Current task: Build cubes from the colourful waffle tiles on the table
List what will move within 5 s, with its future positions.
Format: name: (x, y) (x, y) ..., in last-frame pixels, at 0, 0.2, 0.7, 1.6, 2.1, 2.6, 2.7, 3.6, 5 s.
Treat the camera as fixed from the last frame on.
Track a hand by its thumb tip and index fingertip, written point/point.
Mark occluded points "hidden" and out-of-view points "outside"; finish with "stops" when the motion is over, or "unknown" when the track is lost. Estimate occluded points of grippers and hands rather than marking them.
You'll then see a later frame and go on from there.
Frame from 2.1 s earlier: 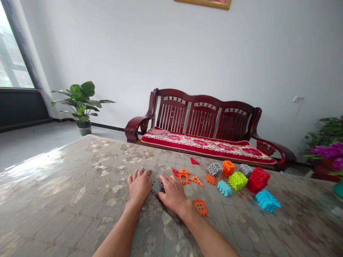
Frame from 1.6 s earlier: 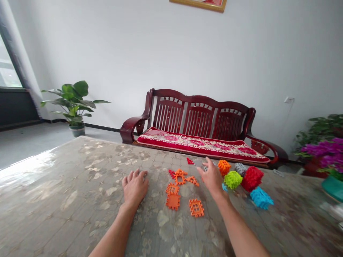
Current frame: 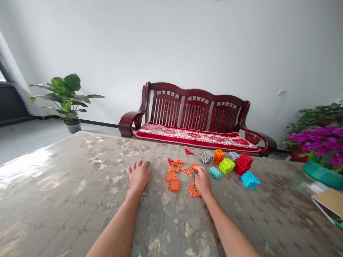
solid orange square waffle tile: (174, 186) (174, 186) (174, 186) (174, 186) (174, 186) (176, 180) (184, 186) (188, 182) (188, 182)
orange four-hole waffle tile: (171, 176) (171, 176) (171, 176) (171, 176) (171, 176) (171, 176) (171, 176) (174, 176) (172, 183)
orange four-hole waffle tile: (194, 190) (194, 190) (194, 190) (194, 190) (189, 184) hidden hidden hidden (195, 183)
left hand: (147, 168)/(148, 163) (148, 168)/(149, 163) (149, 168)/(151, 163) (150, 169)/(151, 163) (151, 168)/(153, 164) (167, 177)/(166, 171) (168, 178)/(166, 172) (170, 179)/(170, 174) (147, 166)/(151, 163)
right hand: (198, 175)/(192, 167) (198, 175)/(191, 167) (197, 173)/(191, 167) (196, 168)/(191, 167) (182, 181)/(182, 175) (185, 184)/(176, 181) (190, 188)/(177, 180) (196, 180)/(190, 167) (173, 189)/(168, 176)

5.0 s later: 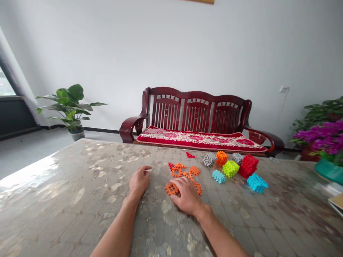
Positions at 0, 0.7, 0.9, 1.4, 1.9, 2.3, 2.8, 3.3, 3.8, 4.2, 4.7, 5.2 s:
orange four-hole waffle tile: (197, 188) (199, 188) (199, 188) (200, 188) (203, 180) (201, 188) (202, 188) (200, 200) (201, 195) (203, 191) (179, 188) (182, 188)
right hand: (174, 195)/(169, 182) (186, 171)/(181, 168) (183, 175)/(177, 174) (204, 189)/(199, 178) (204, 182)/(200, 177) (207, 190)/(200, 178) (203, 194)/(199, 175) (200, 185)/(198, 172) (204, 204)/(197, 180) (207, 195)/(199, 179) (182, 194)/(178, 173) (184, 195)/(180, 176)

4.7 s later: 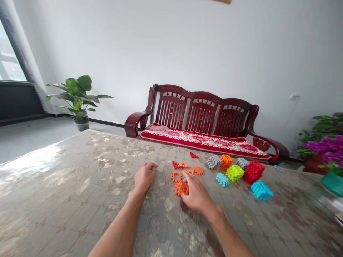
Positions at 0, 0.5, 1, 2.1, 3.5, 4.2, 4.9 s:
solid orange square waffle tile: (196, 188) (196, 188) (196, 188) hidden (185, 189) stops
orange four-hole waffle tile: (180, 190) (183, 189) (202, 177) (204, 182) stops
orange four-hole waffle tile: (183, 188) (186, 188) (203, 175) (204, 180) stops
orange triangular waffle tile: (183, 166) (183, 166) (183, 166) (183, 166) (180, 167) (183, 173) (187, 172)
right hand: (185, 193)/(182, 172) (187, 195)/(184, 175) (203, 182)/(204, 166) unknown

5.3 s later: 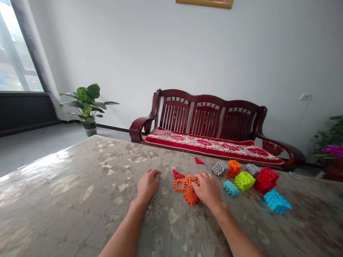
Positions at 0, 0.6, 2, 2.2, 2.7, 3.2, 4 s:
orange triangular waffle tile: (188, 181) (191, 182) (206, 177) (209, 182) (210, 185) (210, 185) (216, 194)
orange triangular waffle tile: (193, 179) (195, 180) (206, 174) (210, 180) (212, 184) (210, 183) (212, 186)
right hand: (195, 182)/(194, 178) (199, 182)/(197, 181) (211, 179)/(212, 182) (218, 185)/(217, 188) (215, 185)/(214, 179) (209, 194)/(208, 177) (220, 201)/(219, 192)

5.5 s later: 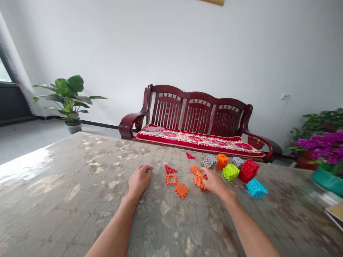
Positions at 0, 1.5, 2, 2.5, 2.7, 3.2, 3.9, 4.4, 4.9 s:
solid orange square waffle tile: (195, 170) (195, 170) (195, 170) (195, 170) (195, 170) (195, 170) (194, 169) (183, 178) (185, 177)
orange four-hole waffle tile: (200, 183) (200, 189) (201, 188) (199, 185) (200, 185) (207, 184) (210, 185) stops
orange four-hole waffle tile: (200, 181) (200, 187) (201, 186) (199, 183) (200, 183) (207, 183) (209, 183) stops
orange triangular waffle tile: (202, 177) (204, 188) (204, 187) (201, 184) (202, 185) (209, 185) (212, 187) (215, 188) (215, 188)
orange triangular waffle tile: (202, 175) (203, 185) (203, 184) (200, 182) (201, 182) (208, 180) (210, 182) stops
right hand: (205, 180)/(200, 170) (202, 196)/(201, 180) (205, 192)/(201, 181) (200, 187)/(198, 177) (201, 188)/(198, 178) (209, 187)/(206, 177) (193, 176)/(195, 171) (190, 181)/(185, 173) (188, 180)/(185, 173)

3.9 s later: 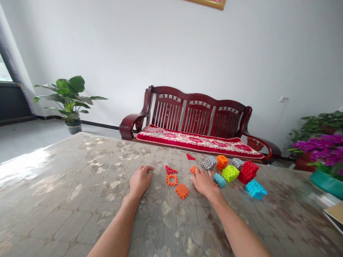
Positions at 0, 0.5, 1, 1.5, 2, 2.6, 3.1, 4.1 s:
solid orange square waffle tile: (182, 191) (182, 191) (182, 191) (182, 191) (182, 191) (183, 188) (180, 174) (171, 177)
solid orange square waffle tile: (194, 170) (183, 179) (186, 177) (187, 176) (173, 178) stops
left hand: (148, 174)/(152, 170) (148, 174)/(153, 170) (148, 174)/(152, 171) (148, 174)/(152, 171) (148, 174)/(153, 171) (148, 174)/(152, 171) (148, 174)/(152, 171) (164, 178)/(167, 173)
right hand: (193, 177)/(195, 172) (190, 182)/(186, 174) (189, 181)/(185, 174) (187, 179)/(187, 173) (177, 182)/(178, 172) (186, 192)/(184, 188) (183, 181)/(180, 168) (175, 185)/(174, 174)

